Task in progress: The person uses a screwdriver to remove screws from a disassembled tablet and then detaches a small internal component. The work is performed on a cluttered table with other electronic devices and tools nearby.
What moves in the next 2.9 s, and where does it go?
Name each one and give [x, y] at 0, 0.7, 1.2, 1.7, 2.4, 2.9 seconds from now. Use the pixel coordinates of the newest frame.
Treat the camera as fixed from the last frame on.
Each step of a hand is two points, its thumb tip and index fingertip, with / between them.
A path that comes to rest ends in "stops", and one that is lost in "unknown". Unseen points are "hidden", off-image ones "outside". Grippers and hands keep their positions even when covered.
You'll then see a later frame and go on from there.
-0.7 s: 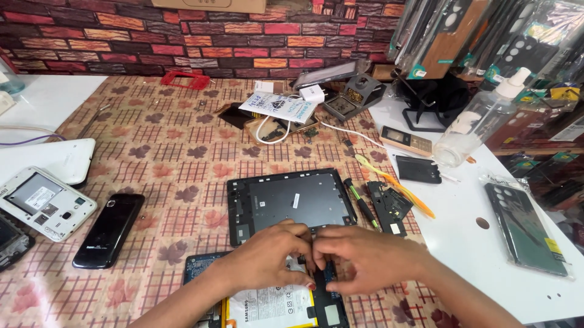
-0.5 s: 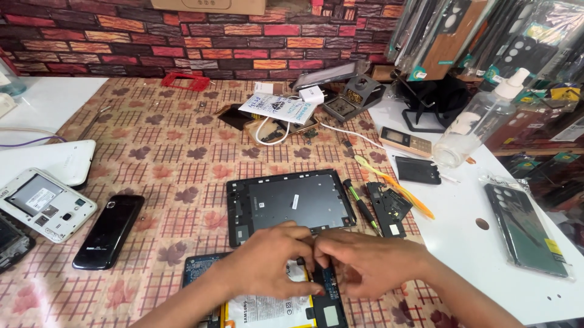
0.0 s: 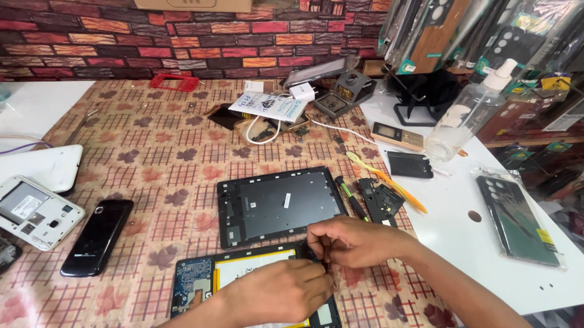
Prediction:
left hand: [308, 302]/[319, 289] [303, 296]/[306, 281] [309, 297]/[309, 289] [312, 300]/[312, 288] [309, 298]/[315, 286] [309, 300]/[321, 285]
right hand: [331, 259]/[323, 256] [329, 257]/[309, 249] [325, 256]/[293, 249] [311, 265]/[302, 256] [312, 241]/[305, 241] [311, 241]/[304, 241]

